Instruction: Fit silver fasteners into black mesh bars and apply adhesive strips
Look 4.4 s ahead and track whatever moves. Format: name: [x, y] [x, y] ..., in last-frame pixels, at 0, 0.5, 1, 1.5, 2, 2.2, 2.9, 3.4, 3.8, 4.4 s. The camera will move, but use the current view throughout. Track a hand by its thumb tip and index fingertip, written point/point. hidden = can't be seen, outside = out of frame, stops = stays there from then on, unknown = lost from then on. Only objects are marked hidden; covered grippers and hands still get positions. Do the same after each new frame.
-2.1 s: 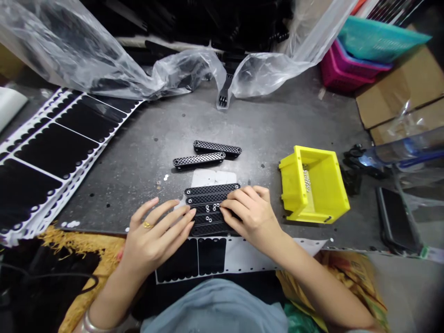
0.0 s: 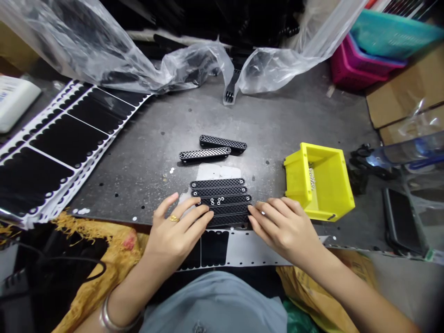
left hand: [204, 219]/[215, 216] [198, 226]/[204, 217] [198, 225]/[204, 219] [216, 219]/[193, 172] [209, 215]/[189, 175] [220, 223]/[191, 173] [189, 249]/[192, 232] [219, 250]/[223, 238] [221, 248]/[225, 249] [207, 236]/[209, 234]
right hand: [253, 215]/[249, 211] [245, 205]/[244, 207] [256, 224]/[252, 222] [209, 216]/[208, 218] [202, 241]/[199, 227] [213, 222]/[201, 211] [218, 212]/[203, 204] [273, 194]/[262, 189] [247, 255]/[238, 242] [255, 244]/[246, 233]

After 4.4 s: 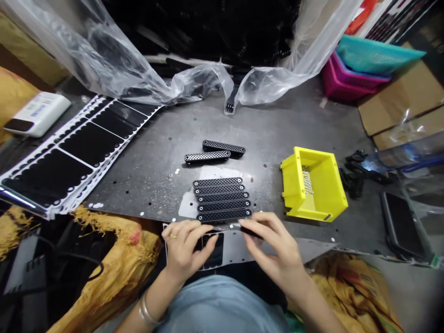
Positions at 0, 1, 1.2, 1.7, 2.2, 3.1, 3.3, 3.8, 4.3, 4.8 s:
black adhesive strip: [251, 232] [222, 218] stops
black adhesive strip: hidden hidden hidden hidden hidden [211, 209] [215, 208] [220, 208] stops
left hand: [208, 231]/[209, 229] [196, 215]/[196, 221] [195, 216]/[195, 221] [203, 243]/[207, 239] [216, 244]/[221, 250] [192, 208]/[197, 210] [197, 208]/[196, 214] [197, 207]/[194, 213] [201, 240]/[192, 253] [192, 212]/[189, 220]
right hand: [252, 237]/[243, 225] [220, 227]/[214, 216] [243, 216]/[238, 214] [255, 237]/[254, 233] [233, 259]/[228, 245] [211, 216]/[204, 211] [212, 217]/[207, 210] [242, 206]/[236, 205] [210, 259]/[207, 230] [244, 209]/[238, 198]

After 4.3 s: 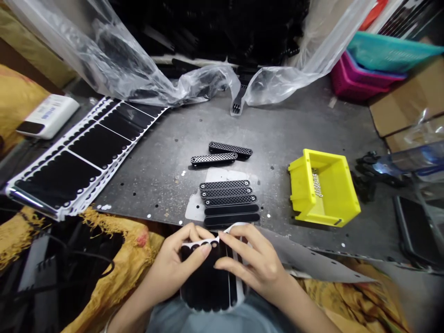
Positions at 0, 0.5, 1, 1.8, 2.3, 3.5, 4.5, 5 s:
white sticker backing sheet: [246, 257] [247, 248] [251, 251] [249, 251] [250, 248] [245, 249] [241, 250] [241, 250]
black adhesive strip: hidden [261, 210] [223, 204] [226, 202] stops
black adhesive strip: hidden hidden hidden hidden [268, 253] [221, 194] stops
black adhesive strip: hidden hidden hidden hidden hidden hidden [246, 214] [215, 184]
left hand: [210, 244]/[200, 257] [199, 215]/[196, 222] [201, 203]/[204, 207] [203, 203]/[195, 201] [192, 208]/[187, 207] [199, 193]/[198, 200] [172, 212]/[172, 203] [195, 184]/[203, 186]
right hand: [219, 264]/[216, 235] [253, 213]/[247, 202] [214, 206]/[209, 204] [245, 206]/[241, 200] [247, 269]/[245, 251] [244, 189]/[239, 190] [237, 222]/[234, 211] [210, 189]/[204, 190]

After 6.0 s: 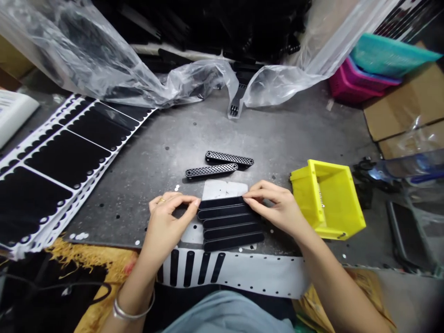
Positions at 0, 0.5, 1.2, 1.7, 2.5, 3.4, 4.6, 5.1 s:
black mesh bar: [223, 202] [223, 202] [236, 194] [226, 193] [226, 193] [226, 193] [233, 189] [225, 192]
black mesh bar: [225, 212] [225, 212] [236, 205] [227, 202] [227, 202] [227, 202] [235, 197] [226, 200]
black mesh bar: [230, 221] [230, 221] [234, 217] [228, 211] [228, 211] [228, 211] [235, 206] [228, 209]
black mesh bar: [232, 231] [232, 231] [234, 228] [229, 221] [229, 221] [229, 221] [236, 216] [230, 220]
black mesh bar: [234, 242] [234, 242] [234, 240] [232, 232] [232, 232] [232, 232] [240, 227] [234, 230]
white sticker backing sheet: [243, 273] [243, 273] [243, 273] [243, 273] [255, 254] [247, 266] [247, 266] [255, 261]
black adhesive strip: hidden hidden hidden hidden [290, 300] [226, 233] [240, 227] [234, 230]
left hand: [197, 202]/[199, 206] [215, 211]/[209, 187] [230, 263]/[195, 190] [220, 250]/[186, 193] [221, 257]/[229, 257] [199, 230]/[201, 237] [243, 239]/[238, 191] [223, 261]/[229, 268]
right hand: [250, 200]/[244, 201] [271, 192]/[262, 172] [220, 242]/[213, 189] [257, 222]/[258, 191] [278, 307]/[276, 309] [213, 242]/[208, 238] [263, 253]/[264, 252] [243, 270]/[238, 260]

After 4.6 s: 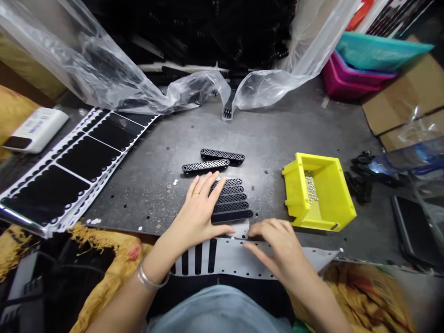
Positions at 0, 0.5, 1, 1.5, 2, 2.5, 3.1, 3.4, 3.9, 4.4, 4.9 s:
white sticker backing sheet: [246, 259] [248, 253] [238, 251] [238, 251] [238, 251] [245, 257] [243, 257] [233, 248] [227, 250] [231, 249] [233, 249]
black adhesive strip: hidden hidden [230, 218] [212, 211] [215, 210] [220, 209] stops
black adhesive strip: hidden hidden hidden hidden hidden hidden [270, 249] [209, 203] [208, 203] [215, 201] [217, 201]
black adhesive strip: hidden hidden hidden hidden hidden hidden [187, 263] [179, 249] [177, 245] [176, 243] [177, 242]
black adhesive strip: hidden hidden hidden hidden hidden hidden [176, 248] [171, 222] [178, 214] stops
left hand: [232, 228]/[226, 183] [212, 245]/[218, 252] [198, 231]/[197, 226] [191, 212]/[196, 215] [194, 211]/[193, 217] [202, 249]/[196, 255] [198, 239]/[196, 234] [189, 209]/[190, 205] [193, 203]/[195, 209] [196, 202]/[192, 211] [197, 201]/[192, 211]
right hand: [250, 240]/[252, 239] [230, 254]/[223, 242] [232, 222]/[220, 204] [206, 220]/[200, 216] [239, 208]/[233, 206] [243, 248]/[233, 238] [261, 257]/[256, 247] [212, 207]/[200, 200] [206, 206]/[199, 207] [239, 198]/[234, 198] [238, 199]/[233, 198]

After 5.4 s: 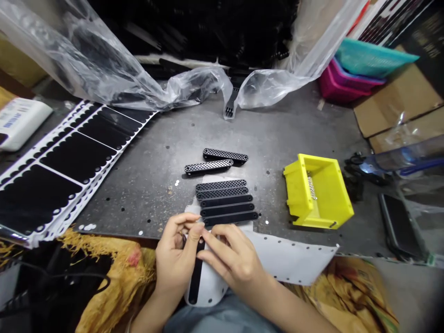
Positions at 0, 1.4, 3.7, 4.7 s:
white sticker backing sheet: [257, 257] [228, 252] hidden hidden
black adhesive strip: [196, 273] [210, 196] [222, 198] [222, 198]
black adhesive strip: hidden [179, 209] [258, 243] [213, 196]
left hand: [201, 224]/[198, 220] [194, 196]/[198, 198] [260, 278]/[251, 236] [185, 195]/[192, 192]
right hand: [204, 252]/[198, 232] [204, 199]/[201, 198] [320, 302]/[313, 290] [217, 201]/[207, 197]

